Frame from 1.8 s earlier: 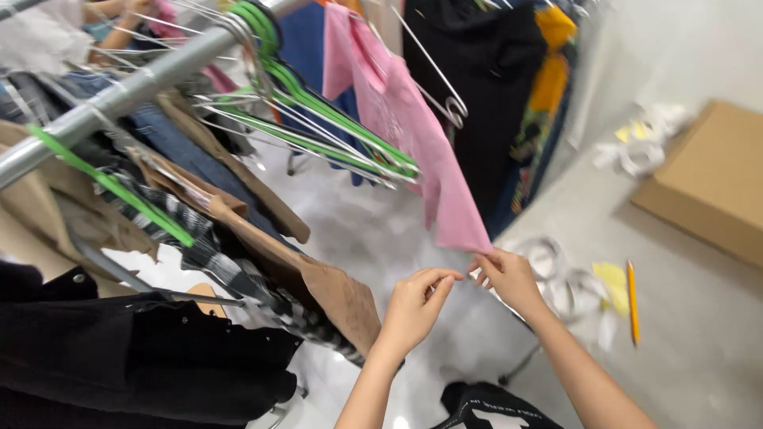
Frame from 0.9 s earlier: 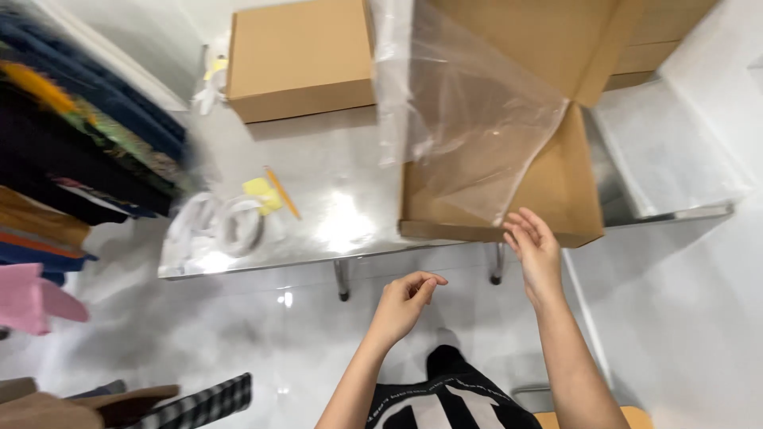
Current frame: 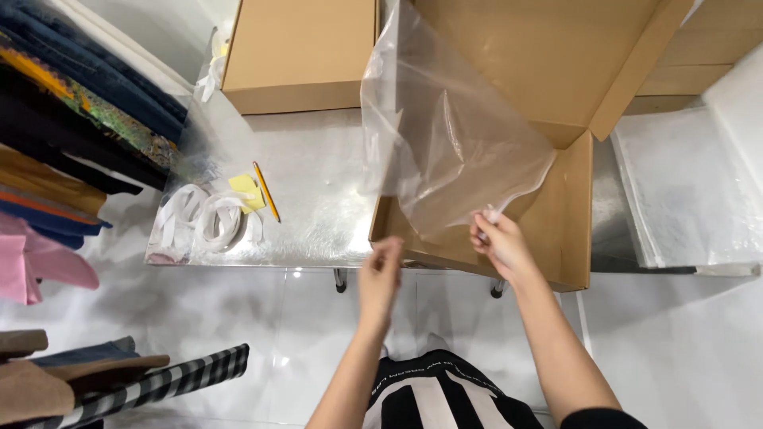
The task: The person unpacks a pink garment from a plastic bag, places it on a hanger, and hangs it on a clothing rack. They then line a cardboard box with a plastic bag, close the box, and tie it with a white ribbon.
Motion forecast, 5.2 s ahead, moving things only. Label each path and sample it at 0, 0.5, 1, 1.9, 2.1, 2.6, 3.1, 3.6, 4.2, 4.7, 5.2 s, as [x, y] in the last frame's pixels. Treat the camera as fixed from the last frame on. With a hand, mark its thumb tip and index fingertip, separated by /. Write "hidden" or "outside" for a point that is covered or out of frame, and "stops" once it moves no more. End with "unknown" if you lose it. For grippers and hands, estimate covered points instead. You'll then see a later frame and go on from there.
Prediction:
clear plastic bag: [447, 137] [463, 180] [460, 196] [471, 236] [454, 261] [444, 274] [460, 284] [460, 282] [492, 272] [523, 263] [499, 255]
left hand: [400, 247]/[402, 245] [369, 208]/[366, 208] [351, 221]/[352, 221] [336, 234]/[340, 247] [321, 265]/[322, 275] [331, 235]/[339, 242] [326, 247]/[333, 253] [339, 245]/[339, 251] [360, 204]/[362, 204] [361, 209]/[363, 213] [342, 197]/[338, 205]
right hand: [475, 216]/[472, 214] [521, 274]/[513, 270] [534, 290]/[524, 288] [570, 299]/[566, 299] [580, 329]/[571, 334] [565, 299]/[551, 300] [585, 324]/[572, 335] [596, 311]/[580, 321] [626, 324]/[623, 322] [616, 344]/[613, 344] [590, 334]/[583, 332]

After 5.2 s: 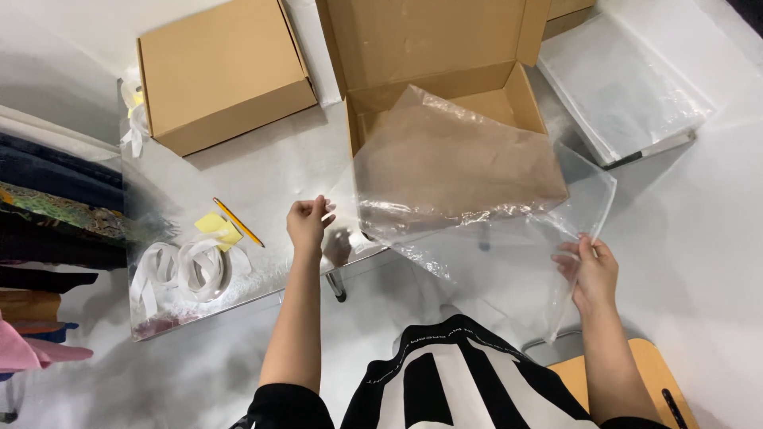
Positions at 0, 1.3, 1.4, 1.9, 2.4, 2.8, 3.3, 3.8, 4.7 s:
clear plastic bag: [483, 200] [422, 226] [426, 232] [429, 234] [421, 236] [418, 247] [421, 253] [407, 244] [386, 264]
left hand: [321, 196]/[320, 206] [424, 311]/[427, 313] [446, 326]/[449, 333] [452, 349]/[460, 373] [437, 348]/[447, 374] [404, 360]/[410, 387] [366, 359]/[371, 355] [359, 319]/[358, 310] [309, 310]/[317, 300]
right hand: [585, 235]/[579, 237] [521, 273]/[515, 269] [519, 276]/[510, 271] [452, 347]/[455, 355] [442, 349]/[449, 375] [478, 314]/[479, 331] [544, 280]/[543, 294] [507, 314]/[509, 290] [473, 273]/[471, 268]

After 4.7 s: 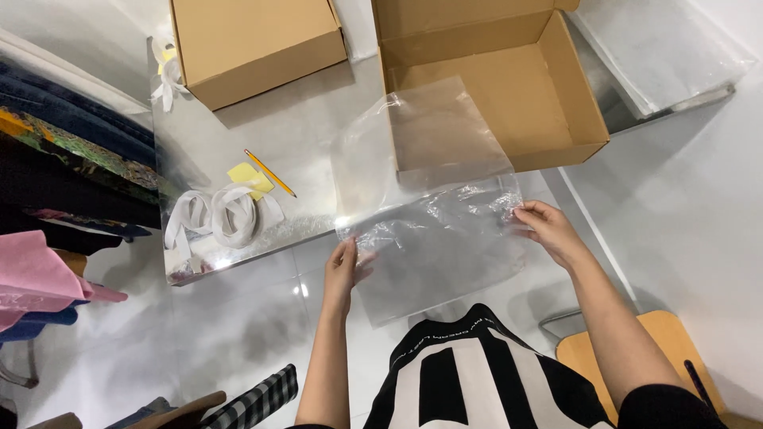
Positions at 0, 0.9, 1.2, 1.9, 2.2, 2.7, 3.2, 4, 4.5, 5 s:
clear plastic bag: [427, 200] [418, 190] [437, 178] [437, 92] [426, 72] [417, 102] [446, 95] [480, 82] [479, 78] [480, 84]
left hand: [352, 241]/[356, 236] [321, 215]/[324, 214] [304, 183]/[324, 184] [329, 80]/[347, 83] [326, 58]/[337, 58] [342, 98]/[345, 108] [369, 86]/[371, 93] [438, 85]/[425, 70] [452, 74]/[449, 58] [443, 89]/[443, 67]
right hand: [515, 210]/[512, 207] [532, 155]/[528, 162] [583, 106]/[570, 122] [529, 46]/[530, 1] [497, 30]/outside [475, 60]/[486, 40] [517, 72]/[519, 77] [547, 68]/[561, 51] [457, 63]/[460, 43] [443, 80]/[436, 63]

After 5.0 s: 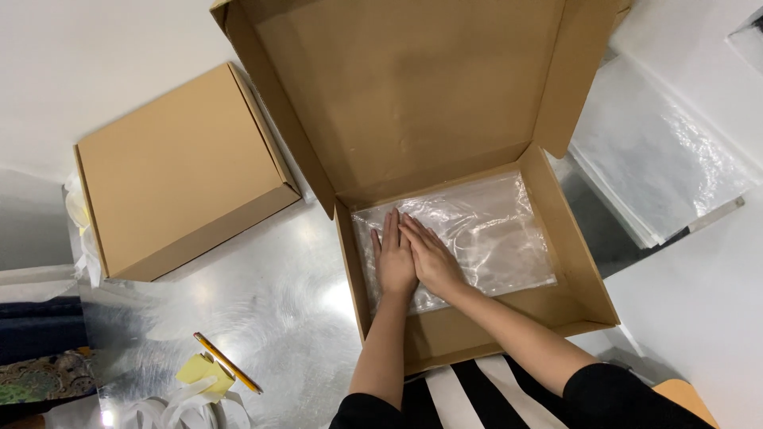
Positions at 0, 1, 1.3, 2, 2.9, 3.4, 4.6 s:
left hand: [410, 242]/[407, 216] [408, 240]/[397, 215] [411, 240]/[396, 214] [414, 244]/[415, 220] [418, 241]/[409, 215] [416, 243]/[407, 217] [448, 269]/[442, 241]
right hand: [410, 246]/[399, 225] [451, 242]/[450, 215] [463, 240]/[464, 210] [413, 242]/[404, 218] [477, 209]/[485, 181] [413, 245]/[410, 216] [426, 250]/[423, 224]

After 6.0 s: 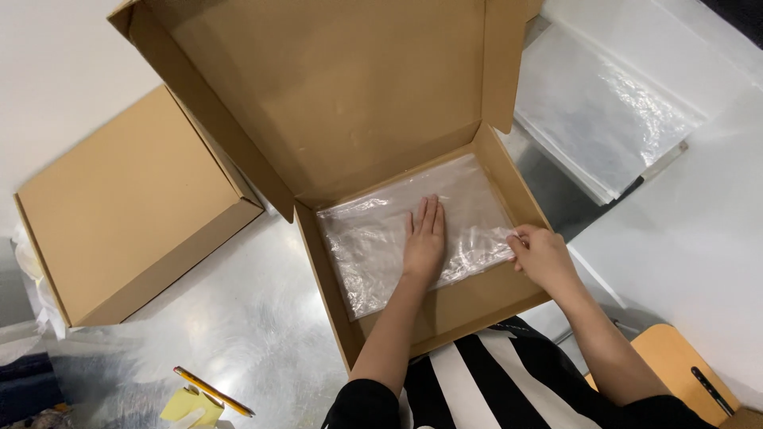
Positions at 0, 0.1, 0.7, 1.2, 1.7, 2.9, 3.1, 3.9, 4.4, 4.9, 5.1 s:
clear plastic bag: [415, 234] [414, 232] [410, 231] [410, 233] [404, 238] [508, 363] [501, 381] [581, 369] [658, 247] [656, 83] [633, 89]
left hand: [441, 231]/[441, 205] [447, 230]/[449, 204] [473, 237]/[476, 212] [481, 251]/[479, 220] [470, 270]/[468, 235] outside/[406, 406] outside outside/[483, 395] [598, 284]/[567, 243] [605, 100]/[556, 102] [601, 137]/[562, 140]
right hand: [510, 240]/[511, 238] [509, 239]/[510, 237] [503, 240]/[502, 232] [496, 235]/[494, 231] [483, 218]/[478, 211] [634, 393]/[640, 374] [625, 424]/[632, 394] outside/[687, 416] [746, 319]/[747, 307] [695, 176]/[694, 171] [665, 161]/[661, 159]

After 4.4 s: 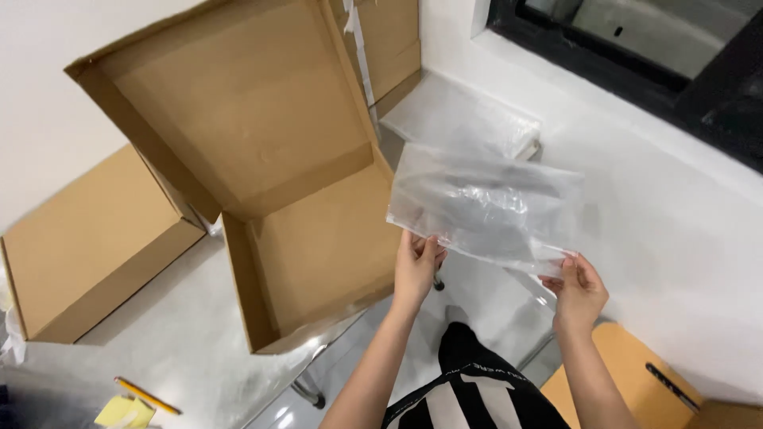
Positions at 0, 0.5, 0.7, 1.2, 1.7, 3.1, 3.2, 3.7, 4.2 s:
clear plastic bag: [486, 209] [477, 98] [473, 106] [465, 110] [458, 115] [466, 129] stops
open cardboard box with hinged lid: [286, 173] [286, 173] [286, 173] [286, 173] [286, 173] [286, 173] [303, 175] [310, 177] [304, 164]
left hand: [432, 237]/[411, 211] [431, 110]/[411, 119] [453, 141]/[435, 151] [461, 140]/[438, 141] [468, 157]/[454, 167] [289, 276]/[291, 267] [265, 304]/[266, 293] [258, 357]/[256, 339] [257, 335]/[246, 320]
right hand: [570, 259]/[570, 250] [521, 159]/[525, 158] [500, 152]/[506, 154] [496, 163]/[493, 168] [500, 114]/[498, 100] [392, 122]/[387, 106] [375, 126]/[372, 102] [349, 128]/[356, 104] [357, 127]/[360, 105]

